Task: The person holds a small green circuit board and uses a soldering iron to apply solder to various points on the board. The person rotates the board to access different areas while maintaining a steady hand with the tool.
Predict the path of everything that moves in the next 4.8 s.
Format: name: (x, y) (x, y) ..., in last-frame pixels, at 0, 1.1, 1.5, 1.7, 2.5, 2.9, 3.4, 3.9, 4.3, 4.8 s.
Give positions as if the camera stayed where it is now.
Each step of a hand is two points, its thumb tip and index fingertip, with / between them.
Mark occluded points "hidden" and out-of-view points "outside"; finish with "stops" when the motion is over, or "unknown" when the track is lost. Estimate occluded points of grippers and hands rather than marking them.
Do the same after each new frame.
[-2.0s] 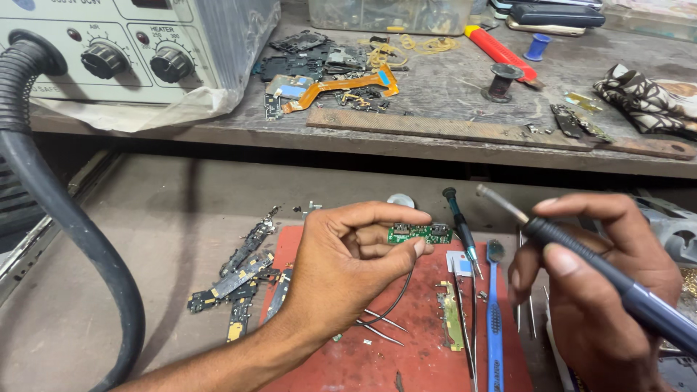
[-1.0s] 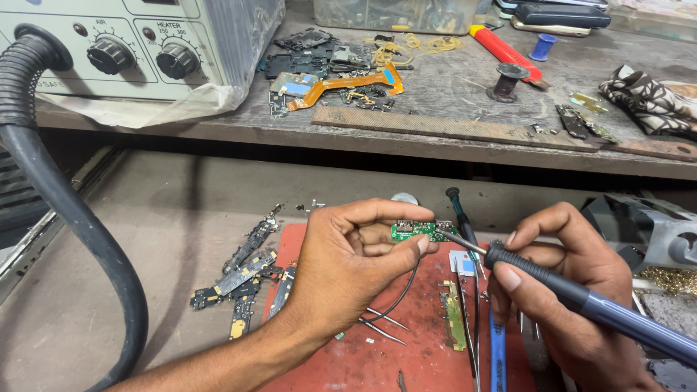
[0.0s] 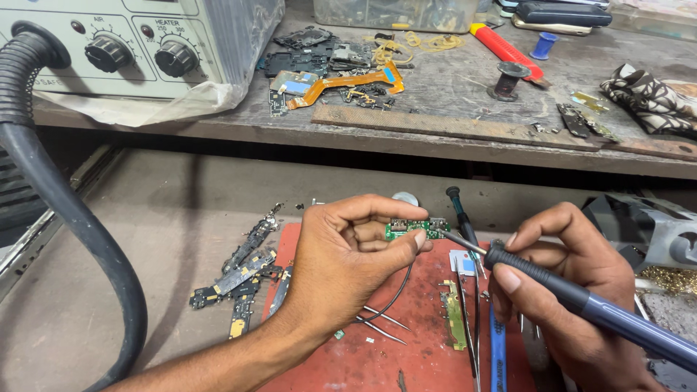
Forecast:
blue and black soldering iron: (582, 302) (566, 296) (560, 291) (560, 294) (568, 298) (568, 296) (567, 295) (562, 299) (562, 293) (579, 294)
right hand: (506, 274)/(519, 248) (493, 269)/(503, 252) (487, 266)/(499, 252) (490, 271)/(501, 253) (492, 270)/(500, 251) (492, 269)/(500, 251) (492, 269)/(501, 250) (490, 274)/(499, 251) (488, 269)/(500, 251) (503, 263)/(515, 248)

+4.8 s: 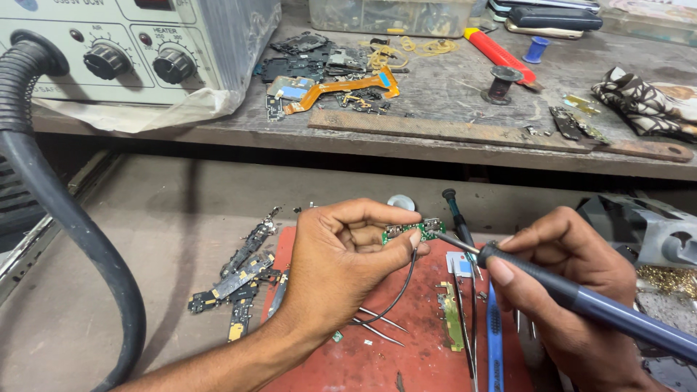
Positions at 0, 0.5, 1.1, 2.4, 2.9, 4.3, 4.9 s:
small green circuit board: (414, 230) (416, 233) (413, 229) (416, 230) (416, 231) (422, 226) (435, 241)
blue and black soldering iron: (573, 296) (567, 303) (554, 303) (566, 300) (565, 297) (580, 303) (580, 287)
left hand: (416, 241)/(417, 221) (418, 244)/(418, 224) (413, 241)/(414, 219) (418, 244)/(419, 222) (417, 243)/(419, 222) (406, 229)/(418, 216) (436, 265)/(443, 229)
right hand: (499, 266)/(511, 252) (494, 274)/(506, 258) (481, 278)/(492, 255) (492, 272)/(502, 257) (488, 268)/(498, 255) (507, 263)/(521, 244) (499, 256)/(508, 221)

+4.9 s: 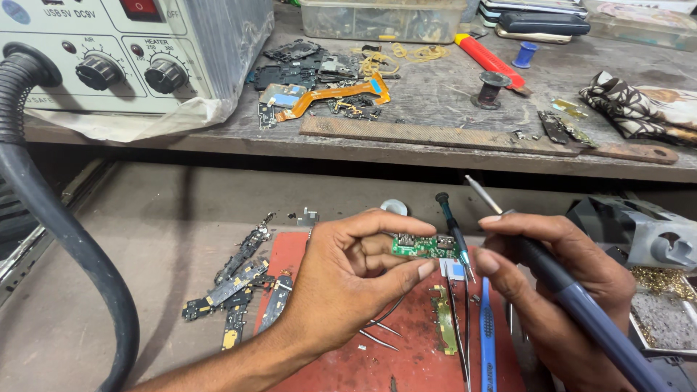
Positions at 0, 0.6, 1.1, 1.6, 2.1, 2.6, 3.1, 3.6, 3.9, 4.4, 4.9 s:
small green circuit board: (424, 246) (435, 261) (438, 256) (440, 254) (438, 251) (436, 256) (434, 256) (435, 247) (435, 246) (435, 247) (431, 250)
thin black wire: (392, 309) (337, 222) (336, 223) (337, 222) hidden hidden hidden hidden hidden (393, 302) (397, 308)
left hand: (425, 270)/(432, 234) (432, 284)/(437, 220) (429, 276)/(432, 226) (429, 273)/(431, 220) (426, 270)/(430, 218) (427, 282)/(425, 211) (427, 279)/(422, 208) (422, 266)/(419, 213) (422, 263)/(423, 250) (423, 261)/(424, 263) (428, 273)/(422, 264)
right hand: (486, 259)/(494, 226) (470, 270)/(480, 223) (473, 268)/(482, 224) (475, 266)/(481, 225) (477, 266)/(484, 224) (474, 264)/(484, 222) stops

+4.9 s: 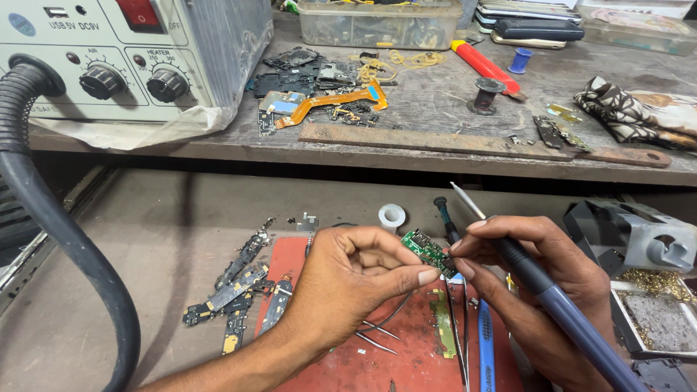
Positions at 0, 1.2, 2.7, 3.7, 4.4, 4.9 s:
small green circuit board: (429, 253) (428, 258) (428, 267) (433, 260) (430, 264) (428, 264)
left hand: (426, 275)/(420, 266) (425, 272)/(422, 246) (432, 290)/(431, 255) (429, 280)/(426, 246) (432, 284)/(433, 249) (430, 281)/(440, 258)

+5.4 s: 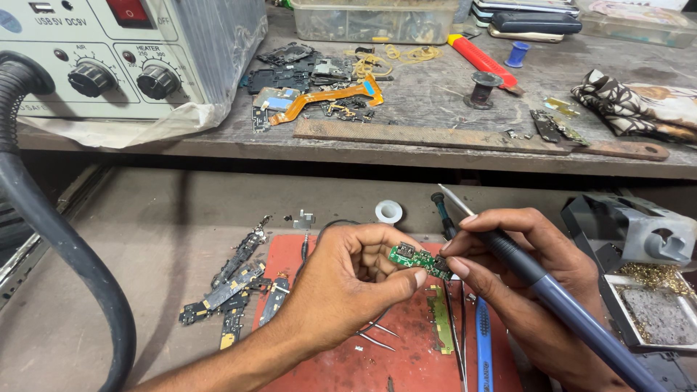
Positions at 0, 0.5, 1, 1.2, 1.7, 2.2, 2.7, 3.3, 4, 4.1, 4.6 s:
blue and black soldering iron: (541, 283) (542, 283) (538, 287) (538, 287) (536, 288) (531, 286) (526, 286) (526, 287) (529, 283) stops
thin black wire: (378, 319) (395, 315) (396, 316) (395, 315) (391, 314) (386, 317) (384, 320) (387, 320) stops
left hand: (423, 276)/(431, 265) (424, 275)/(431, 249) (421, 272)/(426, 260) (418, 271)/(423, 258) (418, 273)/(425, 267) (416, 279)/(419, 272) (418, 283)/(419, 273) (422, 283)/(419, 277) (423, 282)/(427, 274) stops
right hand: (463, 269)/(469, 226) (463, 267)/(471, 223) (462, 269)/(469, 228) (460, 270)/(467, 228) (459, 272)/(466, 229) (452, 272)/(459, 230) (447, 278)/(456, 231) (446, 278)/(454, 229) (448, 275)/(458, 228) stops

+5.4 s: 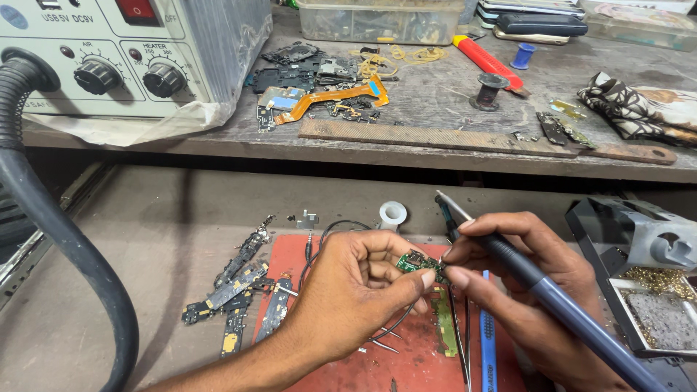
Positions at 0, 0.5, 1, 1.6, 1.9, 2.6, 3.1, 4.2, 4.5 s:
small green circuit board: (421, 265) (405, 241) (407, 241) (404, 239) (404, 242) stops
blue and black soldering iron: (540, 285) (600, 280) (591, 272) (564, 301) (556, 309) (549, 314) (544, 313) stops
thin black wire: (397, 321) (383, 307) stops
left hand: (428, 278)/(431, 274) (409, 253)/(408, 246) (412, 253)/(407, 248) (409, 252)/(403, 247) stops
right hand: (461, 275)/(468, 229) (545, 251)/(508, 223) (536, 246)/(505, 234) (488, 280)/(490, 256) (480, 288)/(482, 264) (477, 296)/(471, 273) (473, 296)/(470, 274) stops

